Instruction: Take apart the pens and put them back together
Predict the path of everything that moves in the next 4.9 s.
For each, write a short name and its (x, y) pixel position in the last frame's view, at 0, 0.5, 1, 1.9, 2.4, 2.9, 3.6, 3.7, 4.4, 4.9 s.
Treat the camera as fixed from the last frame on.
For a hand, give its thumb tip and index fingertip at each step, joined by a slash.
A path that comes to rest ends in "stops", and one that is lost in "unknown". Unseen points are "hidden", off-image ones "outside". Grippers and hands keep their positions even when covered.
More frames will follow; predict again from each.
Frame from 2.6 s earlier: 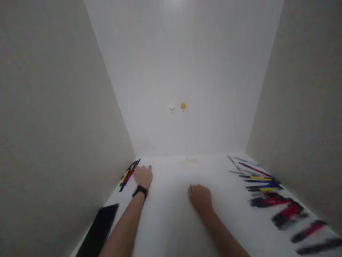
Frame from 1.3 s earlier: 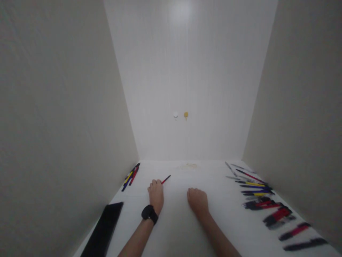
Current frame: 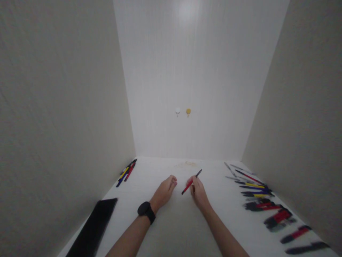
red pen barrel: (189, 185) (192, 178) (184, 189) (182, 190) (181, 194) (179, 193) (181, 193) stops
left hand: (176, 181)/(177, 184) (177, 184)/(177, 192) (176, 183)/(175, 196) (175, 179)/(179, 181) (176, 181)/(177, 187) (175, 180)/(176, 187) (177, 180)/(177, 185) stops
right hand: (195, 175)/(189, 183) (191, 176)/(192, 187) (183, 185)/(186, 200) (184, 191)/(182, 197) (182, 195)/(179, 203) (178, 196)/(179, 205) (180, 196)/(182, 200) (179, 198)/(184, 199) stops

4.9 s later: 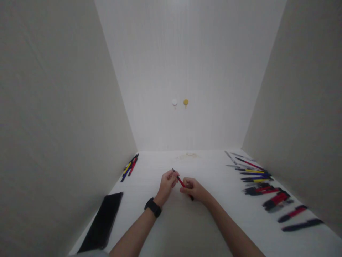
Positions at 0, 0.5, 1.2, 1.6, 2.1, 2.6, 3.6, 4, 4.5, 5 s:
red pen barrel: (183, 185) (183, 184) (182, 181) (182, 182) (183, 184) (182, 186) (189, 185) (192, 184) (188, 187) (190, 184)
black pen tip section: hidden hidden hidden hidden (172, 171) (163, 168) (163, 171) (169, 177) (175, 180) (175, 180)
thin ink refill: hidden hidden hidden hidden hidden (172, 177) (179, 173) (183, 168) (178, 176) (181, 170)
left hand: (177, 172)/(178, 176) (176, 171)/(177, 176) (175, 171)/(177, 174) (177, 172)/(176, 175) (175, 171)/(174, 173) (164, 167)/(165, 171) (165, 168)/(166, 172) (171, 177)/(170, 171) (174, 171)/(175, 173) (169, 174)/(170, 178)
right hand: (180, 189)/(185, 189) (182, 189)/(186, 187) (183, 182)/(180, 187) (181, 187)/(185, 187) (180, 188)/(185, 186) (182, 189)/(178, 184) (182, 180)/(182, 183) (186, 175)/(184, 178) (181, 183)/(180, 186) (184, 177)/(182, 180)

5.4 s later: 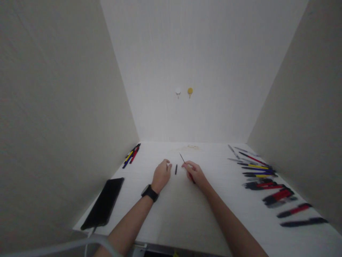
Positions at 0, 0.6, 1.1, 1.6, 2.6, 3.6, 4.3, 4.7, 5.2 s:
red pen barrel: (190, 174) (182, 174) (187, 166) (192, 162) (190, 161) (176, 167) (171, 162) stops
thin ink refill: (183, 160) (163, 165) (165, 166) hidden hidden hidden hidden hidden hidden
left hand: (171, 164)/(171, 163) (162, 156)/(165, 161) (169, 166)/(166, 165) (166, 166)/(166, 165) (168, 159)/(171, 157) (171, 162)/(174, 165) (165, 159)/(168, 161) stops
right hand: (184, 165)/(183, 167) (180, 171)/(178, 173) (185, 163)/(183, 165) (191, 162)/(188, 163) (189, 161)/(185, 162) (186, 166)/(182, 163) (186, 167)/(185, 169) (184, 178)/(183, 175) (190, 180)/(183, 174)

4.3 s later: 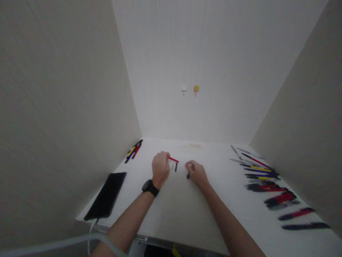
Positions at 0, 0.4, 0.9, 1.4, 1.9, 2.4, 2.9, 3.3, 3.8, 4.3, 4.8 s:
red pen barrel: (173, 159) (172, 159) (174, 160) (176, 160) (186, 163) (190, 162) (192, 161) (193, 165) (193, 169) stops
left hand: (167, 156)/(170, 158) (167, 156)/(169, 158) (168, 155)/(170, 158) (170, 156)/(171, 159) (183, 165)/(182, 165) (183, 166)/(185, 168) (182, 164)/(183, 166) (179, 161)/(179, 163) (183, 165)/(182, 167) stops
right hand: (188, 165)/(187, 167) (185, 176)/(184, 173) (191, 178)/(184, 172) (185, 168)/(184, 165) (188, 164)/(185, 162) (191, 161)/(189, 160) (194, 158)/(192, 159) (195, 166)/(195, 167) (190, 164)/(191, 168) (191, 163)/(189, 167) (206, 163)/(202, 163)

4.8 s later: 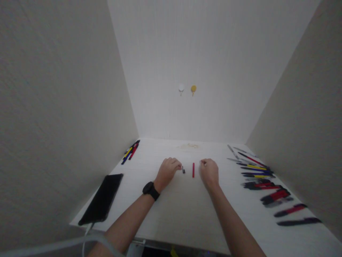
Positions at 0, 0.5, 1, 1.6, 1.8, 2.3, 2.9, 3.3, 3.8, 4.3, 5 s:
left hand: (182, 167)/(181, 168) (182, 172)/(182, 176) (177, 164)/(179, 166) (180, 171)/(182, 172) (177, 164)/(179, 165) (181, 170)/(179, 168) (176, 162)/(174, 164) (159, 159)/(157, 164) (161, 162)/(157, 169) (161, 162)/(157, 170) (163, 162)/(159, 168)
right hand: (204, 163)/(200, 163) (202, 166)/(199, 168) (201, 166)/(198, 167) (200, 164)/(199, 169) (198, 169)/(199, 171) (199, 163)/(200, 167) (205, 158)/(205, 165) (207, 161)/(210, 169) (208, 165)/(209, 172) (208, 167)/(209, 173) (206, 166)/(207, 168)

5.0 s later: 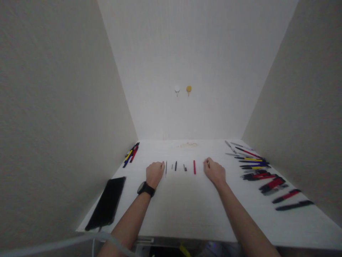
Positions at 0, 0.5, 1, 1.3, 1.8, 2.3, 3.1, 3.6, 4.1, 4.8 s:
left hand: (164, 162)/(160, 169) (179, 170)/(177, 167) (181, 172)/(181, 172) (180, 173)/(180, 174) (174, 170)/(182, 169) (175, 165)/(179, 167) (176, 165)/(177, 166) (176, 165)/(177, 166) (177, 165)/(178, 167) (179, 167)/(181, 169)
right hand: (206, 162)/(207, 164) (200, 166)/(202, 168) (200, 166)/(201, 167) (204, 165)/(202, 166) (200, 162)/(196, 162) (196, 164)/(191, 162) (189, 167)/(188, 169) (189, 166)/(186, 167) (188, 167)/(185, 168) (187, 169)/(186, 174)

